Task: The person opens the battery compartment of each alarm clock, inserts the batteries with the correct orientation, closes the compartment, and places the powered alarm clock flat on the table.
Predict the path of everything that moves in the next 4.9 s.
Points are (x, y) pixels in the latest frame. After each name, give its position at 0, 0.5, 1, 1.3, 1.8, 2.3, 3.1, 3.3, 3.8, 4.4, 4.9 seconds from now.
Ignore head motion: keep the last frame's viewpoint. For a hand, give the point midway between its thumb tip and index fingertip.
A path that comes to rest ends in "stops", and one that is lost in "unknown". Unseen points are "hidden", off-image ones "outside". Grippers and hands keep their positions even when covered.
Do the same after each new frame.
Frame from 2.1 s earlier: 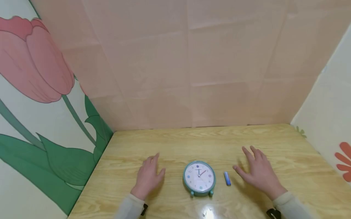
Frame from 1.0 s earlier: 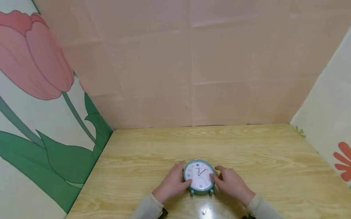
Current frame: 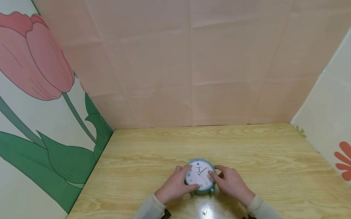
teal round alarm clock: (200, 176) (200, 173) (201, 169) (202, 167) (205, 165) (201, 164) (200, 165) (198, 165) (196, 167) (195, 169) (195, 170)
left hand: (202, 176) (201, 169) (201, 167) (202, 165) (200, 159) (201, 160) (202, 158) (200, 159) (196, 161) (192, 163) (191, 164)
right hand: (217, 170) (215, 166) (216, 162) (215, 162) (213, 163) (207, 166) (206, 166) (205, 167) (202, 176) (204, 178) (214, 167)

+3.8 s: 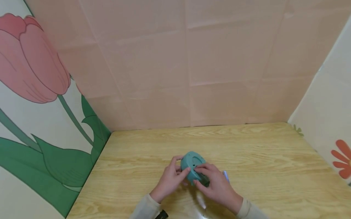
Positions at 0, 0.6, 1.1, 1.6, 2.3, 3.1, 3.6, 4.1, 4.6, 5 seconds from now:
teal round alarm clock: (194, 168) (193, 170) (193, 171) (194, 174) (195, 177) stops
left hand: (194, 162) (190, 164) (189, 165) (190, 168) (192, 174) (191, 171) stops
right hand: (200, 177) (202, 179) (212, 167) (213, 170) (213, 173) (212, 174) (206, 177) (203, 180) stops

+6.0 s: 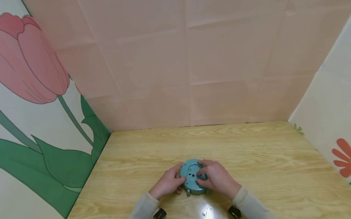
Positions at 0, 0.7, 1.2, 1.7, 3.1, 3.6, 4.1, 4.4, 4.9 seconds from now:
right hand: (203, 179) (206, 172) (206, 173) (206, 175) (203, 178) (203, 179) (203, 174) (205, 175) (207, 179)

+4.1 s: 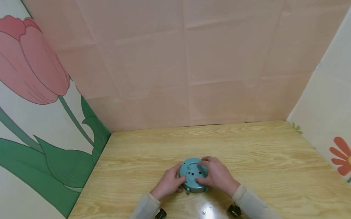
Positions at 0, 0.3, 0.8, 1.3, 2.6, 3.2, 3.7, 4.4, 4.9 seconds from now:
teal battery cover: (193, 179) (193, 179) (193, 178) (193, 178) (193, 178) (193, 178) (194, 174) (194, 174) (201, 167)
right hand: (203, 173) (204, 174) (206, 178) (203, 176) (204, 178) (203, 179) (205, 178) (205, 174) (211, 168)

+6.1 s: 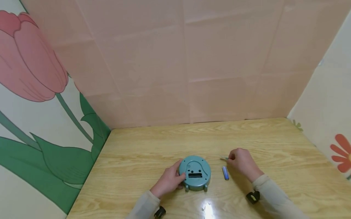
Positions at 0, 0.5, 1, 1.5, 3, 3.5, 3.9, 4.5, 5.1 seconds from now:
blue AA battery: (225, 173) (225, 173) (225, 173) (225, 173) (225, 170) (226, 169) (222, 164) (214, 160) (205, 160)
right hand: (235, 162) (238, 164) (233, 163) (232, 164) (232, 172) (233, 171) (228, 165) (220, 160) (211, 162)

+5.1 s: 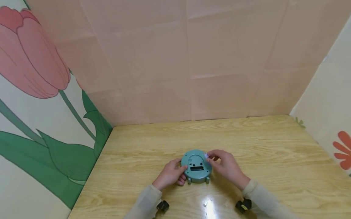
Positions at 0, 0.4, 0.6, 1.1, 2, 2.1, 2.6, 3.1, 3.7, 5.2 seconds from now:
blue AA battery: (207, 157) (204, 159) (202, 161) (198, 165) stops
right hand: (213, 158) (209, 159) (206, 161) (204, 167) (202, 169) (202, 168) (202, 162) (204, 157) stops

